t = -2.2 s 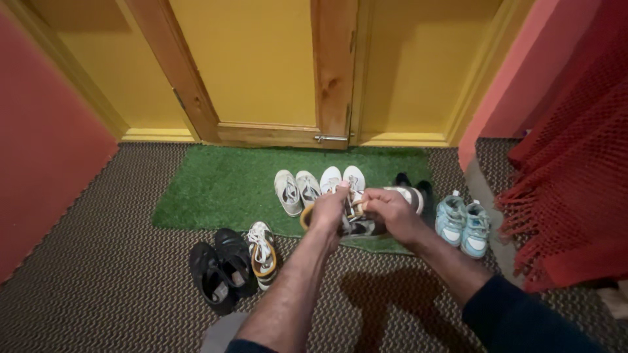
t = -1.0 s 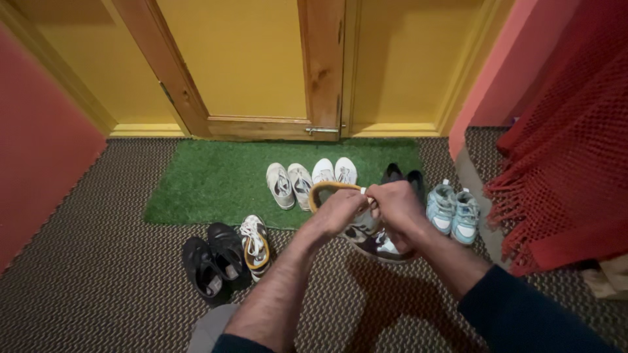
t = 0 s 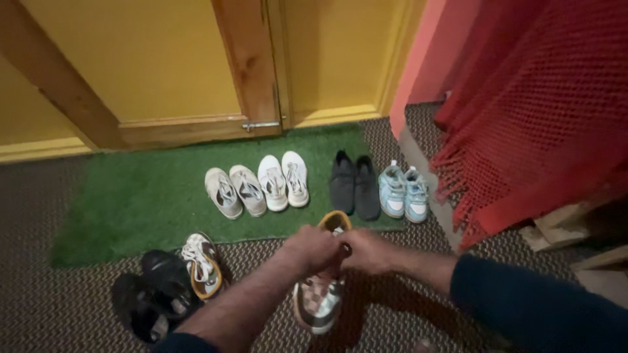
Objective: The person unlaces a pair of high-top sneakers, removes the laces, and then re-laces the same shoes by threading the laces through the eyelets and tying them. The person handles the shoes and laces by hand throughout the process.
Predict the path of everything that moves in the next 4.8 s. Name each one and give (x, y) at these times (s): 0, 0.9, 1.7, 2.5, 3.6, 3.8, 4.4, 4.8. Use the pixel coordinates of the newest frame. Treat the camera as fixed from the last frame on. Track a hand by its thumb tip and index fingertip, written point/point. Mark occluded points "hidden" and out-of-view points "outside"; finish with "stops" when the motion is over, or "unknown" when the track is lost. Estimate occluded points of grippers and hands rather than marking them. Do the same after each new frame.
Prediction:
checkered high-top sneaker: (322, 277) (297, 207) (249, 189) stops
checkered high-top sneaker: (203, 267) (203, 267) (201, 259) (243, 208) stops
white shoelace: (196, 254) (196, 254) hidden (245, 235) (328, 181) (301, 197) (308, 203) (256, 208)
left hand: (334, 267)/(333, 257) (233, 220)/(234, 212) (213, 277)/(211, 249) (233, 199)/(243, 202) (201, 227)/(196, 220) (289, 213)/(273, 176) (211, 218)/(220, 220) (244, 194)/(248, 177)
right hand: (337, 270)/(334, 255) (340, 226)/(336, 211) (222, 284)/(231, 289) (253, 232)/(251, 235) (347, 140)/(349, 145) (298, 174)/(295, 183) (343, 148)/(343, 142) (261, 200)/(258, 191)

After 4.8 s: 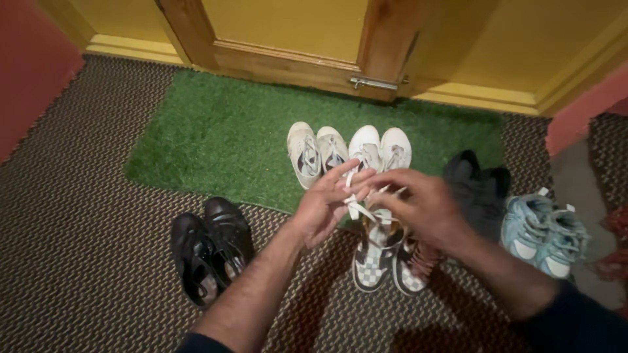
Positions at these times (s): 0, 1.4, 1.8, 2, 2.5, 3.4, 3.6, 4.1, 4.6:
checkered high-top sneaker: (374, 253) (374, 253) (374, 253) (374, 253) (383, 240) (307, 265) (310, 263) (315, 264) (318, 264)
white shoelace: (357, 204) (381, 165) (426, 209) (436, 208) (439, 213) (427, 232) (428, 232) (430, 239) (429, 243)
left hand: (351, 185)/(358, 160) (287, 183)/(298, 189) (350, 219)/(349, 229) (372, 244)/(372, 240) (366, 235)/(375, 220) (314, 264)/(312, 262) (322, 262)/(319, 256) (319, 261)/(322, 259) (325, 266)/(329, 264)
right hand: (374, 203)/(370, 187) (454, 140)/(452, 167) (488, 192)/(512, 195) (391, 218)/(380, 208) (405, 229)/(403, 240) (344, 261)/(341, 260) (350, 262)/(345, 262) (343, 258)/(336, 263) (338, 267)/(332, 272)

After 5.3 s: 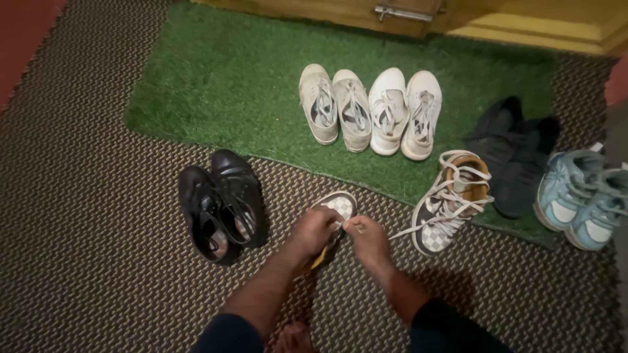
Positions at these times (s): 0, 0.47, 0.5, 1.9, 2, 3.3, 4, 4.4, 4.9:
checkered high-top sneaker: (327, 227) (326, 221) (326, 222) (319, 238) (319, 238) (317, 235) (317, 229) (284, 251) outside
white shoelace: (446, 201) (443, 195) (443, 196) (400, 189) (400, 189) (404, 183) (310, 177) (360, 217) (531, 256)
left hand: (335, 224)/(340, 222) (332, 222)/(340, 207) (332, 222)/(340, 207) (316, 209)/(318, 207) (316, 209)/(319, 207) (305, 192)/(299, 188) (218, 45)/(217, 42) (228, 10)/(224, 9) outside
right hand: (347, 225)/(347, 227) (343, 221)/(341, 209) (344, 219)/(341, 211) (334, 210)/(341, 207) (331, 210)/(338, 208) (334, 220)/(346, 189) (362, 231)/(368, 217) (480, 219)/(484, 207) unknown

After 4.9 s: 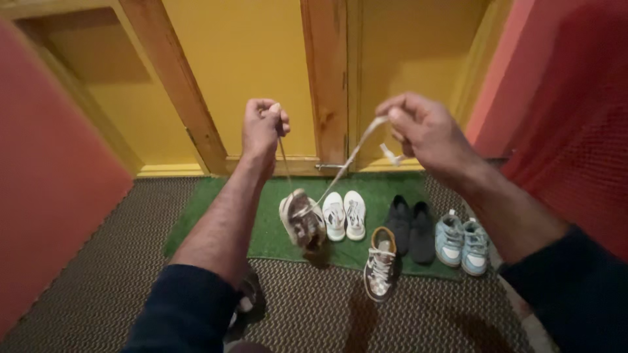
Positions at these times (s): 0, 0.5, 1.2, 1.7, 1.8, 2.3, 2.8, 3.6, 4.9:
checkered high-top sneaker: (302, 222) (384, 276) (342, 255) (344, 254) (343, 253) (340, 263) (347, 286) (347, 286) (352, 304)
white shoelace: (339, 176) (384, 186) (347, 228) (346, 234) (344, 232) (332, 256) (306, 255) (340, 240) (320, 226)
left hand: (276, 105)/(275, 103) (313, 134)/(311, 132) (303, 220)/(303, 204) (323, 262)/(324, 257) (324, 258)/(326, 256) (279, 250)/(280, 250) (272, 166)/(279, 175) (278, 175)/(289, 181) (302, 129)/(309, 129)
right hand: (394, 115)/(381, 115) (392, 86)/(382, 85) (339, 265)/(350, 251) (341, 263)/(345, 256) (339, 263)/(344, 255) (343, 275)/(350, 274) (354, 294)/(364, 296) (372, 150)/(371, 153) (336, 268)/(350, 273)

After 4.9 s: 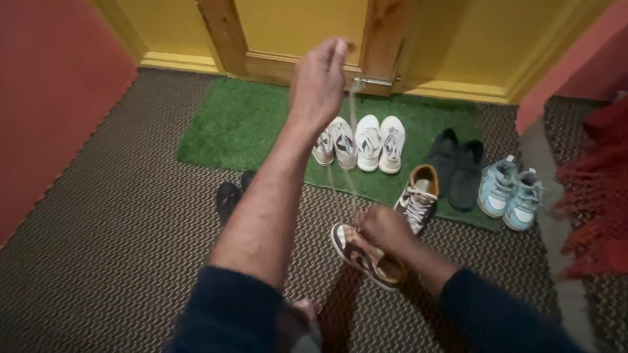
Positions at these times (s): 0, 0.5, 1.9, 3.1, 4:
checkered high-top sneaker: (367, 257) (354, 229) (346, 226) (327, 220) (320, 230)
white shoelace: (348, 176) (297, 187) (310, 196) (387, 215) (338, 208)
left hand: (342, 41)/(350, 43) (328, 211)/(317, 218) (329, 204)/(321, 202) (310, 225)/(317, 222) (331, 231)/(330, 226)
right hand: (355, 220)/(369, 225) (355, 235)/(360, 234) (336, 228)/(332, 228) (496, 93)/(492, 90) (355, 196)/(348, 193)

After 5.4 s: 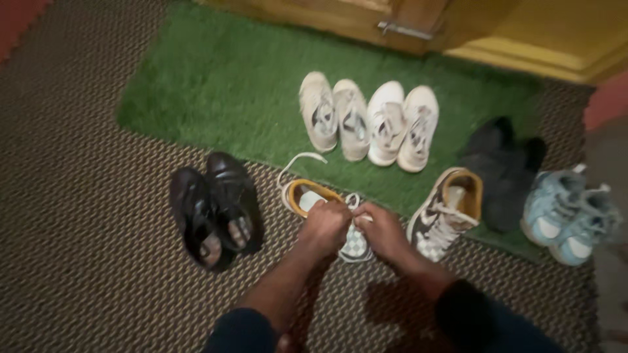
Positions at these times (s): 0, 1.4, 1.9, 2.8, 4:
checkered high-top sneaker: (331, 218) (342, 210) (337, 210) (335, 202) (333, 218)
white shoelace: (348, 201) (301, 195) (307, 205) (317, 208) (343, 211)
left hand: (344, 224)/(345, 223) (250, 167)/(250, 166) (334, 231)/(337, 225) (294, 199)/(293, 196) (377, 177)/(376, 168)
right hand: (359, 221)/(356, 218) (370, 233)/(359, 198) (374, 228)/(376, 219) (344, 255)/(355, 203) (381, 167)/(377, 180)

